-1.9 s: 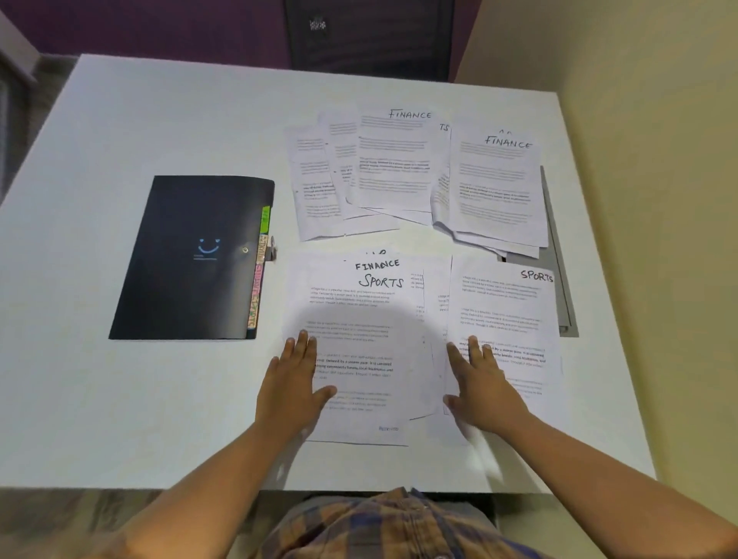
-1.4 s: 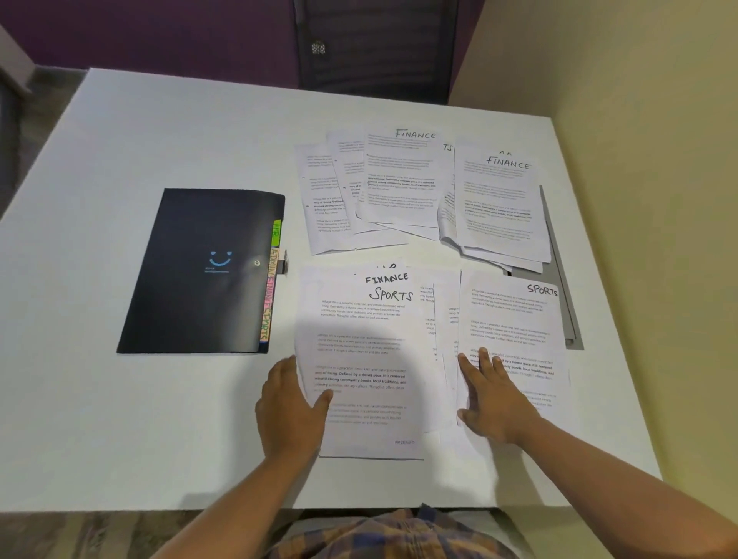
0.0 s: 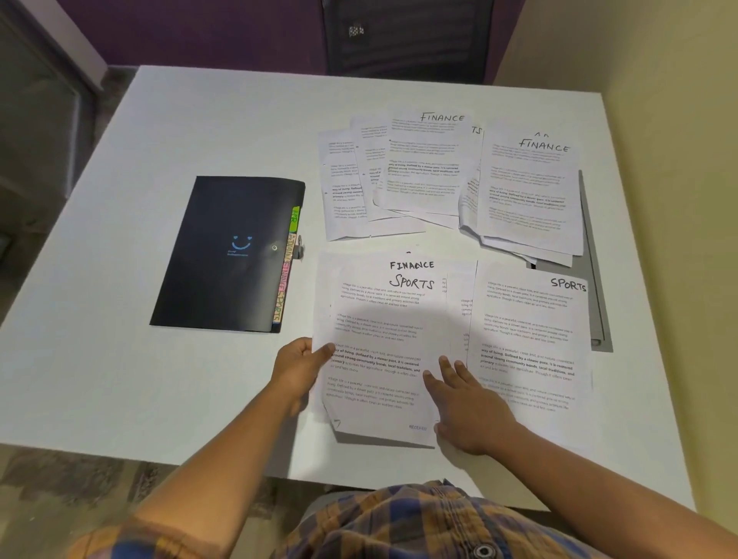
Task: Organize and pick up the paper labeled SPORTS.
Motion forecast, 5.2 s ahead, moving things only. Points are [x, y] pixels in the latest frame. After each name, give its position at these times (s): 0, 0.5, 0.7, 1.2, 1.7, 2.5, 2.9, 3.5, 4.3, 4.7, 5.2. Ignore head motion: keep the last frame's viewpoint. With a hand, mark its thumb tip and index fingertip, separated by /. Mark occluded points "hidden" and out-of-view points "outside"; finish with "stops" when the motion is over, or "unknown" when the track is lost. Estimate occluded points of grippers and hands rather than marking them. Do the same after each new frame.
white paper labeled SPORTS: [383, 355] [385, 358] [386, 358] [386, 355] [369, 302] [443, 275] [452, 285] [437, 299] [420, 305] [395, 291] [384, 240]
white paper labeled SPORTS: [532, 348] [532, 348] [532, 348] [532, 348] [532, 348] [532, 348] [532, 348] [531, 355] [531, 338] [597, 280] [461, 320]
left hand: [334, 345]/[324, 359] [323, 367]/[314, 376] [335, 371]/[319, 379] [323, 414]/[328, 408] [337, 370]/[346, 364] [366, 317]/[367, 318] [394, 290]/[404, 285] [390, 308]/[398, 299] [374, 312]/[381, 304] [347, 300]/[354, 292] [401, 301]/[408, 306]
right hand: [435, 419]/[425, 364] [435, 419]/[425, 363] [435, 419]/[424, 363] [436, 422]/[425, 365] [462, 313]/[447, 330] [489, 278]/[483, 266] [517, 313]/[503, 303] [576, 394]/[599, 394] [597, 377]/[597, 379] [675, 337]/[689, 327] [529, 335]/[517, 331]

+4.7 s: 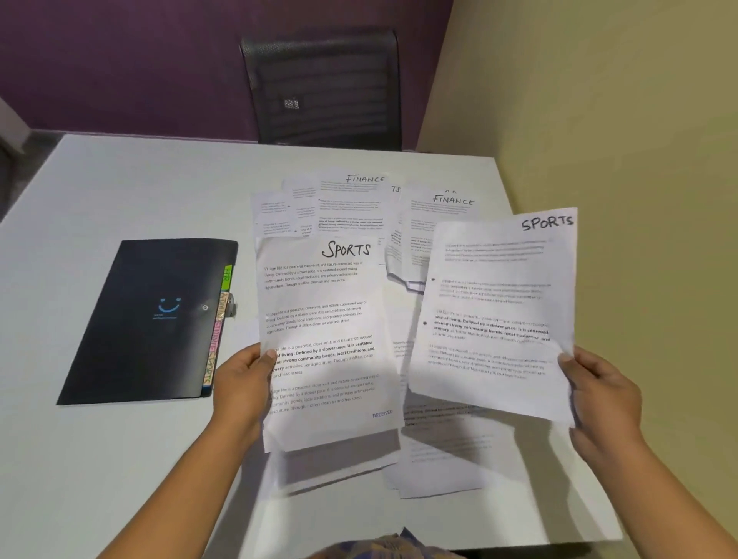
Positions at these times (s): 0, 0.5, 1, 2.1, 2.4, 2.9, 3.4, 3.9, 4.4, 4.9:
white paper labeled SPORTS: [327, 340] [311, 292] [366, 240] [389, 360] [393, 351] hidden hidden hidden hidden hidden
white paper labeled SPORTS: [496, 313] [386, 361] [390, 365] [388, 367] [393, 363] [394, 342] [374, 286] [354, 243] [352, 255] [352, 253]
left hand: [275, 354]/[282, 345] [324, 350]/[332, 354] [328, 367]/[334, 349] [342, 359]/[345, 348] [342, 355]/[344, 346] [345, 321]/[343, 326] [329, 301]/[338, 300] [320, 263]/[324, 259] [321, 275]/[325, 269] [321, 275]/[325, 267]
right hand: [558, 358]/[565, 348] [442, 370]/[433, 367] [430, 378]/[425, 357] [425, 362]/[426, 350] [423, 366]/[426, 357] [443, 333]/[442, 344] [441, 289]/[437, 297] [449, 275]/[485, 283] [451, 275]/[464, 280] [457, 277]/[464, 277]

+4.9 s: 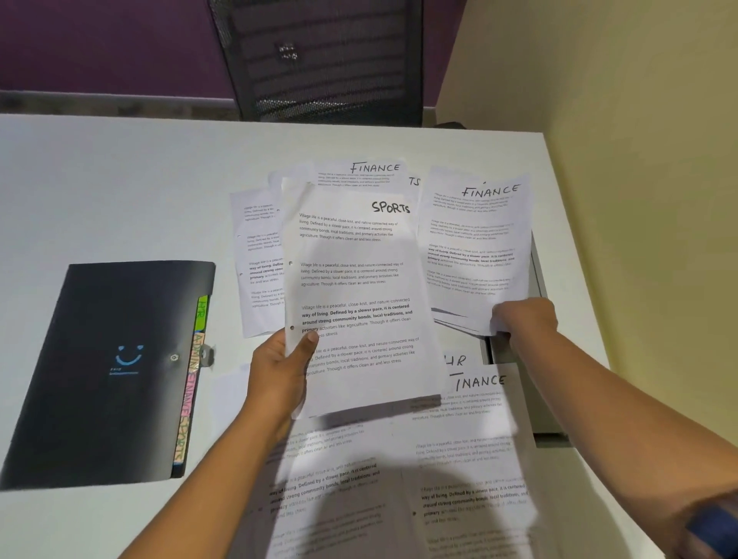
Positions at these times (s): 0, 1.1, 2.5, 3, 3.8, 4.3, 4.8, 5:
white paper labeled SPORTS: [357, 294] [367, 298] [370, 304] [369, 290] [369, 294] [374, 306] [402, 351] [402, 369]
white paper labeled SPORTS: hidden hidden hidden [484, 275] [483, 285] [563, 292] [583, 305] [604, 307]
white paper labeled FINANCE: [475, 254] [477, 299] [482, 291] [457, 262] [468, 266] [574, 300] [659, 406] [709, 545]
white paper labeled HR: [482, 184] [511, 232] [516, 230] [509, 248] [509, 248] [509, 248] hidden hidden
left hand: [315, 333]/[320, 322] [320, 335]/[330, 326] [324, 336]/[334, 328] [320, 316]/[327, 309] [321, 320]/[329, 313] [321, 334]/[330, 329] [343, 382]/[348, 369] [343, 402]/[347, 385]
right hand: [495, 316]/[505, 317] [506, 336]/[512, 337] [505, 345]/[500, 345] [470, 337]/[497, 325] [508, 337]/[519, 330] [614, 349]/[608, 347] [641, 344]/[627, 343] [686, 342]/[668, 340]

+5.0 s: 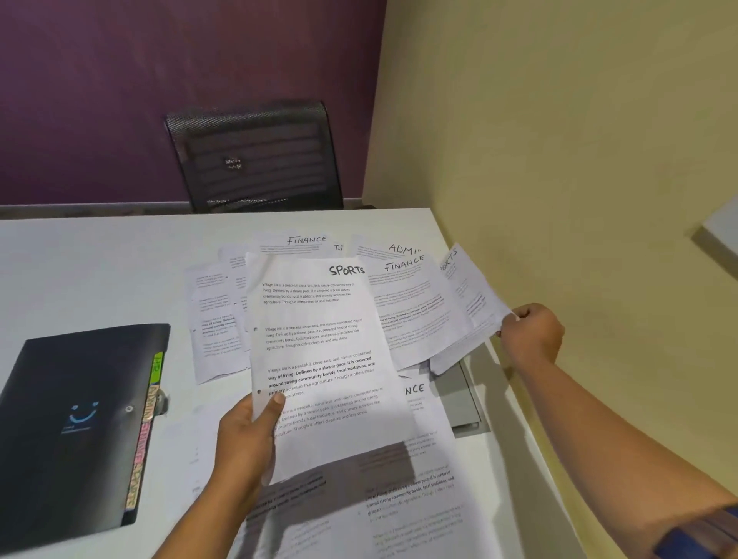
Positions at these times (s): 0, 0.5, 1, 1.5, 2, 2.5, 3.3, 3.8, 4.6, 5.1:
white paper labeled SPORTS: hidden hidden hidden [306, 251] [302, 228] [343, 328] hidden hidden hidden hidden
white paper labeled SPORTS: [325, 363] [326, 375] [308, 379] [310, 271] [308, 261] [351, 348] hidden hidden hidden hidden
white paper labeled SPORTS: [467, 309] [466, 305] [492, 273] [346, 418] [331, 423] [331, 409] [339, 421] [333, 394] [344, 345] [346, 344]
white paper labeled FINANCE: [293, 244] [293, 244] [293, 244] [293, 244] [293, 244] [293, 244] [293, 244] [293, 244] [293, 244] [295, 271]
left hand: [282, 393]/[285, 381] [280, 406]/[282, 396] [262, 419]/[263, 405] [289, 430]/[295, 423] [288, 423]/[288, 397] [283, 421]/[281, 399] [293, 431]/[288, 403] [298, 396]/[290, 385] [242, 313]/[238, 318] [267, 297]/[264, 309]
right hand: [517, 322]/[507, 323] [525, 316]/[511, 316] [583, 339]/[583, 336] [422, 433]/[427, 437] [395, 422]/[381, 394] [376, 403]/[382, 383] [366, 417]/[368, 390] [377, 392]/[369, 383] [377, 345]/[377, 352] [378, 346]/[381, 356]

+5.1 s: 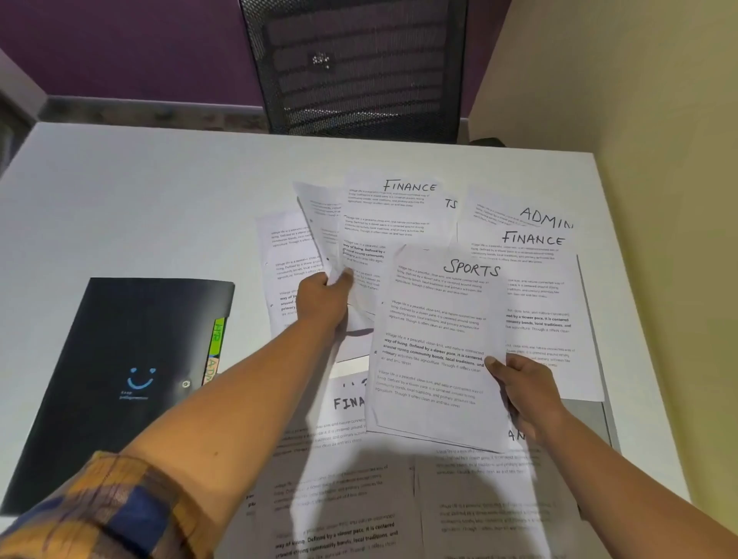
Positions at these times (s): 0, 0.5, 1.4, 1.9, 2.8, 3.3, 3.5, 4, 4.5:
white paper labeled SPORTS: [329, 242] [316, 240] [320, 271] [320, 271] [320, 271] [320, 271] [336, 259] [289, 253] [292, 248]
white paper labeled FINANCE: [389, 236] [379, 252] [372, 261] [374, 260] [374, 260] [379, 253] [375, 246] [335, 256] [368, 281]
white paper labeled ADMIN: [289, 271] [289, 271] [299, 263] [285, 258] [273, 333] stops
white printed paper: hidden hidden [262, 235] [234, 199] [260, 236] stops
left hand: [349, 272]/[343, 287] [310, 270]/[286, 293] [290, 274]/[289, 281] [264, 277]/[248, 259] [347, 296]/[309, 277] [332, 289]/[327, 275] [341, 273]/[325, 275] [273, 266]/[277, 281] [241, 257]/[251, 276]
right hand: [487, 361]/[488, 374] [486, 359]/[488, 372] [486, 360]/[481, 362] [486, 360]/[486, 368] [485, 359]/[485, 365] stops

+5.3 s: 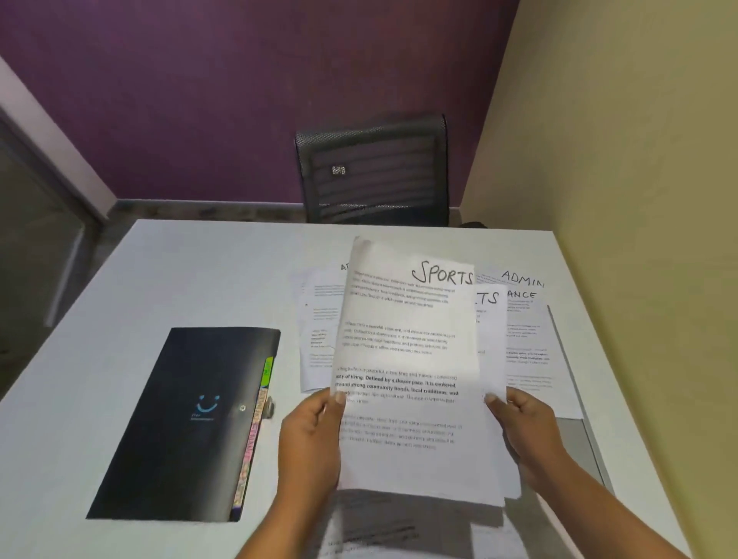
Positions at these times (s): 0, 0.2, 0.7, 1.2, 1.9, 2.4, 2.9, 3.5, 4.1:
white paper labeled SPORTS: hidden hidden hidden [436, 304] [509, 407] hidden hidden hidden hidden
white paper labeled SPORTS: hidden hidden hidden [440, 323] [509, 426] hidden hidden hidden hidden
white paper labeled SPORTS: [491, 380] [451, 302] [437, 336] [443, 349] [492, 445] hidden hidden hidden hidden
white paper labeled SPORTS: [409, 371] [439, 446] [435, 521] [441, 547] [465, 531] [453, 540] [475, 539] outside [407, 507]
left hand: [340, 393]/[361, 401] [362, 442]/[382, 455] [375, 488]/[380, 469] [383, 518]/[386, 484] [394, 505]/[391, 465] [403, 496]/[409, 486] [417, 494]/[411, 463] [421, 530]/[428, 518] [339, 498]/[347, 487]
right hand: [486, 397]/[481, 397] [477, 428]/[478, 427] [496, 481]/[483, 465] [515, 500]/[502, 482] [511, 534]/[538, 510] [507, 529]/[502, 519] [546, 490]/[539, 493] [501, 553]/[507, 536] [466, 509]/[460, 518]

